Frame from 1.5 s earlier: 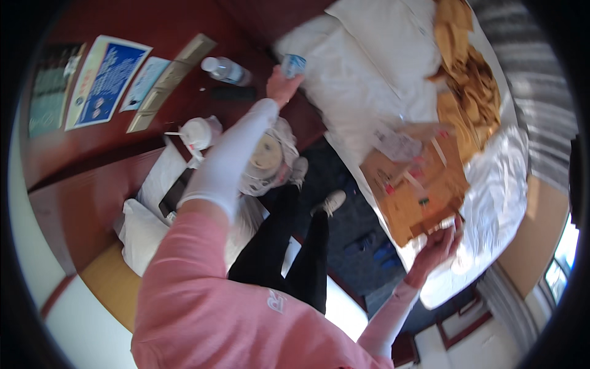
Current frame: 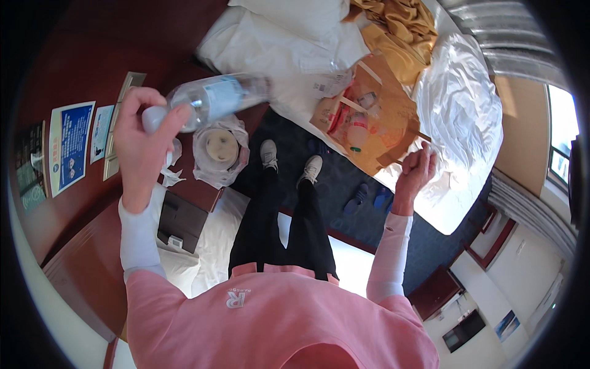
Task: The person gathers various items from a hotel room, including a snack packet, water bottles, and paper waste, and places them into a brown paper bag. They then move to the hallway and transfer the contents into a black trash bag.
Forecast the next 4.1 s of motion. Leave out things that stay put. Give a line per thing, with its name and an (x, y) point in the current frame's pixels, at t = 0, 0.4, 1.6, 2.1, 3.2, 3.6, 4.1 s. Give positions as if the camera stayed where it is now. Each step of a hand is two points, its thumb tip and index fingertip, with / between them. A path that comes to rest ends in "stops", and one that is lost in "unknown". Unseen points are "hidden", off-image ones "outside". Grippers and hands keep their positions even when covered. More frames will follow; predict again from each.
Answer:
brown paper bag: (371, 115) (372, 117) (386, 137) (398, 139) (343, 150) (328, 161) (301, 146)
water bottle with blue label: (210, 100) (398, 131) (421, 149) (398, 144) hidden hidden hidden
clear plastic bag with food bowl: (221, 149) (221, 149) (221, 149) (221, 149) (224, 156) (211, 217) (258, 207)
left hand: (189, 109)/(169, 107) (405, 163)/(406, 156) (400, 157)/(395, 158) (392, 164)/(388, 150) (244, 147)/(240, 147) (242, 189)/(237, 190) (328, 209)/(324, 200)
right hand: (429, 151)/(425, 152) (436, 162)/(431, 158) (435, 164)/(433, 161) (444, 162)/(442, 166) (372, 190)/(356, 177) (356, 206)/(348, 172) (329, 200)/(326, 175)

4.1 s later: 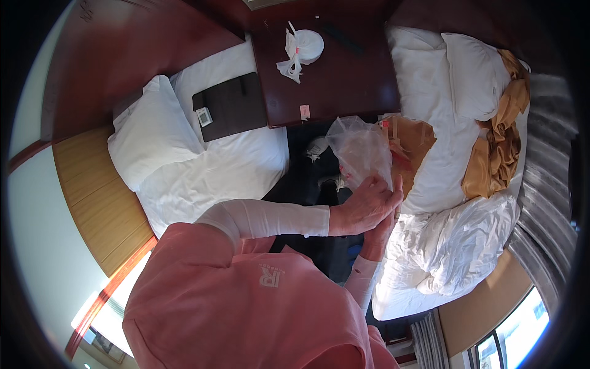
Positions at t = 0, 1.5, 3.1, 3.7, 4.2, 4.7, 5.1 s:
brown paper bag: (408, 149) (346, 310) (275, 346) (282, 351) (264, 357) (241, 351) (218, 352)
clear plastic bag with food bowl: (360, 152) (365, 318) (269, 351) (276, 355) (263, 359) (237, 352) (215, 353)
bagged drink cup with straw: (306, 46) (275, 67) (393, 320) (358, 333) (299, 352) (302, 346) (245, 344)
left hand: (387, 207)/(395, 198) (290, 87)/(290, 54) (390, 319)/(400, 320) (355, 330)/(360, 332) (300, 348)/(301, 349) (296, 340)/(298, 342) (248, 340)/(246, 342)
right hand: (392, 202)/(397, 185) (342, 359)/(347, 357) (252, 365)/(252, 363) (262, 358)/(262, 358) (251, 358)/(251, 358) (228, 352)/(228, 352) (209, 352)/(208, 351)

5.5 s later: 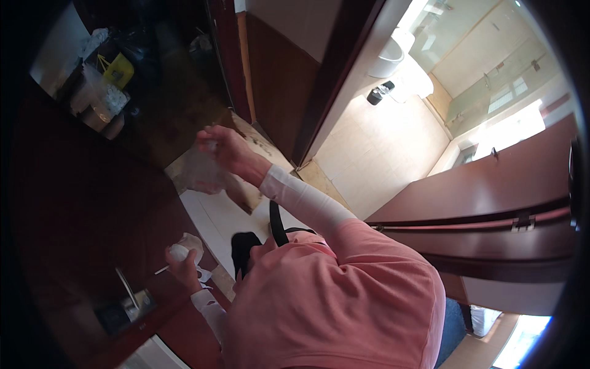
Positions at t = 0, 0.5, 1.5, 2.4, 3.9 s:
brown paper bag: (251, 166) (170, 102) (195, 24) (203, 25) (184, 4)
clear plastic bag with food bowl: (203, 171) (154, 101) (191, 19) (206, 20) (177, 8)
bagged drink cup with straw: (185, 250) (145, 163) (119, 29) hidden hidden
left hand: (190, 248)/(168, 244) (155, 161)/(138, 158) (122, 30)/(114, 27) (134, 55)/(133, 58) (170, 20)/(172, 8)
right hand: (205, 128)/(202, 129) (178, 63)/(171, 68) outside/(210, 0) outside/(221, 3) outside

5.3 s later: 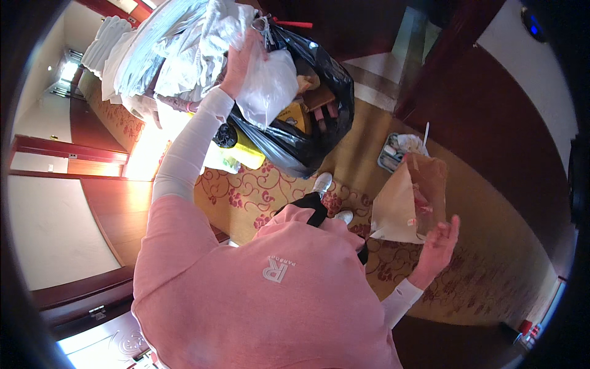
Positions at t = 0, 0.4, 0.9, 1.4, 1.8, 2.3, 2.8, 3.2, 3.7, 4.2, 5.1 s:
brown paper bag: (410, 198) (420, 173) (413, 126) (429, 158) (419, 142) (408, 134) (390, 161) (402, 161) (405, 214) (382, 169) (424, 184)
clear plastic bag with food bowl: (267, 88) (337, 111) (383, 160) (384, 160) (383, 170) (374, 166) (379, 194) (383, 201) (396, 173) (384, 203) (392, 170)
left hand: (253, 31)/(260, 40) (354, 80)/(359, 82) (410, 138)/(415, 138) (417, 119)/(414, 130) (412, 152)/(418, 150) (411, 158)/(403, 162) (406, 189)/(401, 194) (411, 189)/(410, 192) (408, 217)/(412, 212) (409, 213)/(410, 210) (377, 128)/(372, 137)
right hand: (457, 238)/(456, 218) (442, 180)/(451, 163) (447, 133)/(436, 131) (440, 140)/(437, 133) (443, 144)/(437, 145) (422, 152)/(421, 135) (425, 178)/(420, 182) (407, 207)/(409, 211) (428, 204)/(428, 189) (422, 209)/(424, 199) (428, 195)/(428, 198)

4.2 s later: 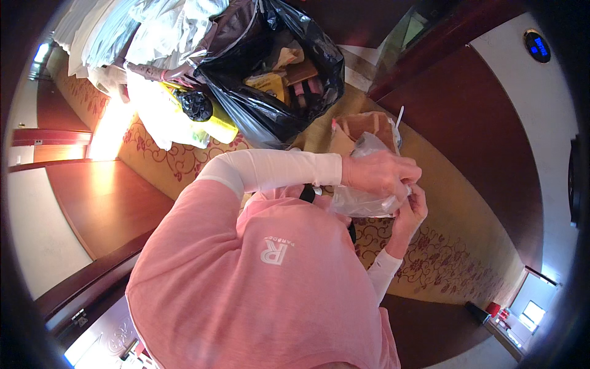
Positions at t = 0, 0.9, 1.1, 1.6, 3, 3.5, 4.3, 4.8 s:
brown paper bag: (364, 148) (406, 167) (413, 166) (389, 131) (405, 176) (410, 148) (372, 153) (394, 151)
clear plastic bag with food bowl: (366, 183) (375, 150) (385, 159) (362, 157) (375, 152) (350, 169) (339, 185) (378, 153)
left hand: (394, 195)/(396, 193) (366, 107)/(358, 115) (380, 127)/(376, 136) (379, 161)/(387, 158) (381, 156)/(384, 149) (376, 160)/(394, 161) (366, 185)/(371, 182) (368, 156)/(383, 155)
right hand: (403, 192)/(405, 182) (409, 178)/(408, 181) (416, 175)/(414, 175) (388, 160)/(386, 159) (382, 166)/(390, 154) (385, 160)/(388, 159) (368, 190)/(373, 188) (389, 159)/(395, 163)

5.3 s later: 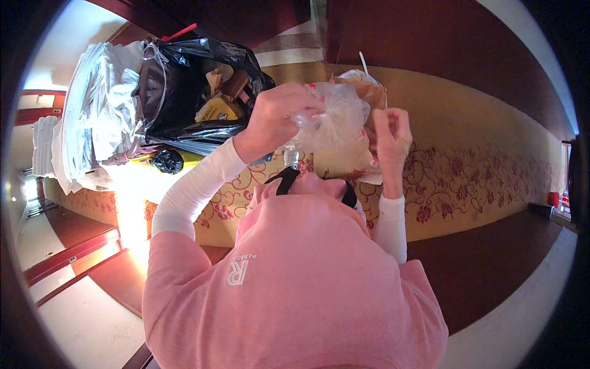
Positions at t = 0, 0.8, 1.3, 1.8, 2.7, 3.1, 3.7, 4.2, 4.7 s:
brown paper bag: (355, 134) (273, 78) (289, 107) (284, 100) (273, 52) (272, 49) (272, 51) (275, 59) (310, 77)
clear plastic bag with food bowl: (332, 116) (286, 123) (146, 121) (185, 117) hidden hidden hidden hidden hidden
black trash bag: (217, 97) (217, 97) (217, 97) (214, 104) (210, 58) (210, 55) (210, 60) (214, 70) (217, 82)
left hand: (313, 119)/(321, 111) (259, 137)/(267, 109) (131, 138)/(140, 122) (169, 124)/(177, 119) (215, 97)/(216, 98) (217, 115)/(215, 116) (206, 120)/(202, 121) (215, 115)/(212, 114) (273, 102)/(276, 97)
right hand: (373, 112)/(372, 113) (324, 119)/(323, 89) (264, 131)/(273, 85) (232, 111)/(241, 79) (243, 79)/(241, 77) (240, 81)/(235, 77) (245, 84)/(240, 82) (256, 83)/(254, 83) (347, 64)/(341, 70)

